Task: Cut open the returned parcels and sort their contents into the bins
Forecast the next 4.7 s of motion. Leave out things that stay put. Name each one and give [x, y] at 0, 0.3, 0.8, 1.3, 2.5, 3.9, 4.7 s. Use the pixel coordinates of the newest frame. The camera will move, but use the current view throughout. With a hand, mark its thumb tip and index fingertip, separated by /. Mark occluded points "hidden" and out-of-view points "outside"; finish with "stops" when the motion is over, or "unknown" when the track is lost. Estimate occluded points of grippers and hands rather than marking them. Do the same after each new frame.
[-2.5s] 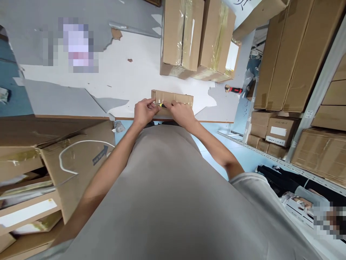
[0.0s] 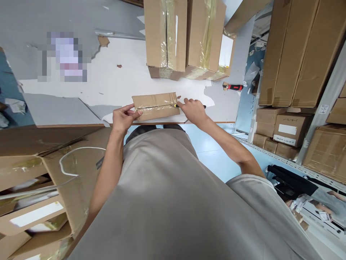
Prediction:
black and yellow utility knife: [179, 105] [163, 107] [159, 107] [173, 105] [161, 109] [156, 108] [166, 108]
right hand: [185, 107]/[178, 104] [172, 106]/[164, 105] [168, 107]/[161, 106] [177, 107]/[173, 107] [175, 112]/[163, 106] [168, 110]/[156, 106] [175, 117]/[164, 107]

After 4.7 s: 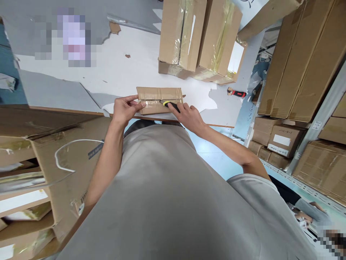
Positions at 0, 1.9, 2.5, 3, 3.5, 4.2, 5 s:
small cardboard box: [160, 100] [165, 99] [161, 98] [165, 101] [164, 101] [164, 103] [167, 105]
black and yellow utility knife: [171, 105] [178, 100] [169, 106] [156, 111] [155, 111] [153, 119] [155, 114]
left hand: [148, 106]/[143, 100] [147, 104]/[144, 100] [148, 93]/[146, 89] [151, 95]/[151, 91] [149, 94]/[149, 90] [149, 92]/[149, 92] [150, 96]/[149, 95]
right hand: [179, 116]/[169, 104] [175, 102]/[175, 92] [165, 107]/[167, 97] [152, 113]/[154, 104] [151, 112]/[153, 104] [151, 123]/[151, 116] [155, 117]/[157, 109]

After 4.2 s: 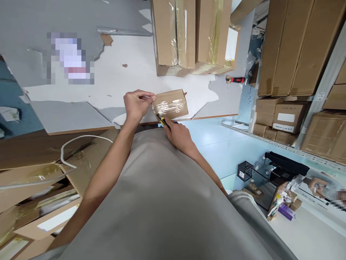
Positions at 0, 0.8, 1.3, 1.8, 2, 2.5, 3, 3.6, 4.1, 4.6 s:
small cardboard box: [170, 104] [173, 105] [174, 105] [176, 106] [171, 104] [172, 102] [171, 104] [174, 106] [168, 102] [161, 104]
black and yellow utility knife: [164, 121] [167, 116] [167, 118] [169, 124] [174, 126] [194, 108] [190, 105] [193, 117] [205, 114] [185, 103]
left hand: [154, 97]/[155, 97] [156, 101]/[155, 100] [156, 102]/[156, 101] [157, 102]/[158, 100] [154, 99]/[155, 97] [181, 104]/[180, 98] [186, 110]/[187, 100] [185, 110]/[188, 103] [178, 106]/[178, 102] [161, 117]/[158, 105]
right hand: [163, 126]/[161, 119] [167, 119]/[165, 112] [168, 121]/[166, 114] [175, 133]/[170, 125] [179, 127]/[176, 117] [193, 110]/[191, 104] [190, 114]/[190, 103] [195, 124]/[194, 117] [203, 117]/[201, 110] [180, 97]/[181, 104]

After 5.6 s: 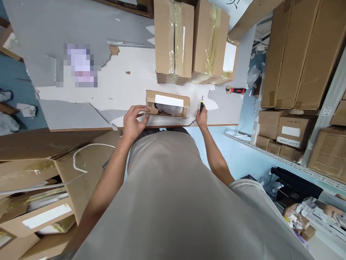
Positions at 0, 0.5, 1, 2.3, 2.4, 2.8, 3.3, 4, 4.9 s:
small cardboard box: [168, 105] [167, 109] [167, 105] [165, 107] [166, 107] [167, 106] [168, 105] [164, 118] [164, 118]
small pink picture booklet: hidden hidden hidden [177, 104] [177, 104] [176, 104] [172, 103] [178, 104] [162, 69]
left hand: [148, 116]/[148, 112] [153, 120]/[149, 116] [158, 120]/[151, 112] [182, 114]/[178, 114] [180, 113]/[176, 113] [181, 110]/[174, 109] [173, 106]/[170, 107] [161, 96]/[159, 92] [159, 95]/[166, 94]
right hand: [200, 108]/[202, 105] [182, 96]/[180, 98] [182, 86]/[184, 92] [189, 109]/[186, 110] [189, 109]/[186, 110] [189, 109]/[185, 110] [189, 107]/[187, 106] [189, 84]/[184, 85] [151, 85]/[160, 73]

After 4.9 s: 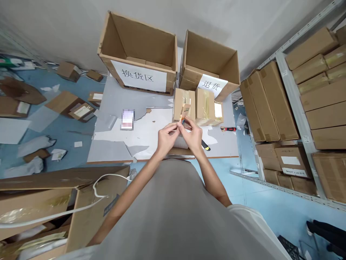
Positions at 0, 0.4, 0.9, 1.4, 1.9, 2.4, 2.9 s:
small pink picture booklet: [183, 116] [184, 120] [179, 117] [189, 123] [189, 125] [188, 118] [188, 116]
left hand: [182, 126]/[184, 127] [179, 124]/[177, 124] [180, 123]/[178, 123] [182, 126]/[176, 117] [178, 124]/[177, 112] [181, 122]/[173, 121] [183, 115]/[178, 125]
right hand: [179, 122]/[181, 118] [190, 121]/[185, 119] [187, 124]/[186, 119] [195, 124]/[191, 126] [196, 125]/[191, 125] [198, 122]/[194, 113] [206, 114]/[196, 122]

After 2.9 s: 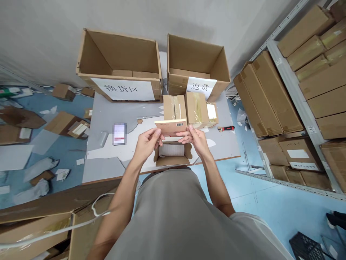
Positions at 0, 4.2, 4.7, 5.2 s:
small cardboard box: [172, 154] outside outside hidden
left hand: [164, 128]/[163, 137] outside outside [224, 229]/[222, 228]

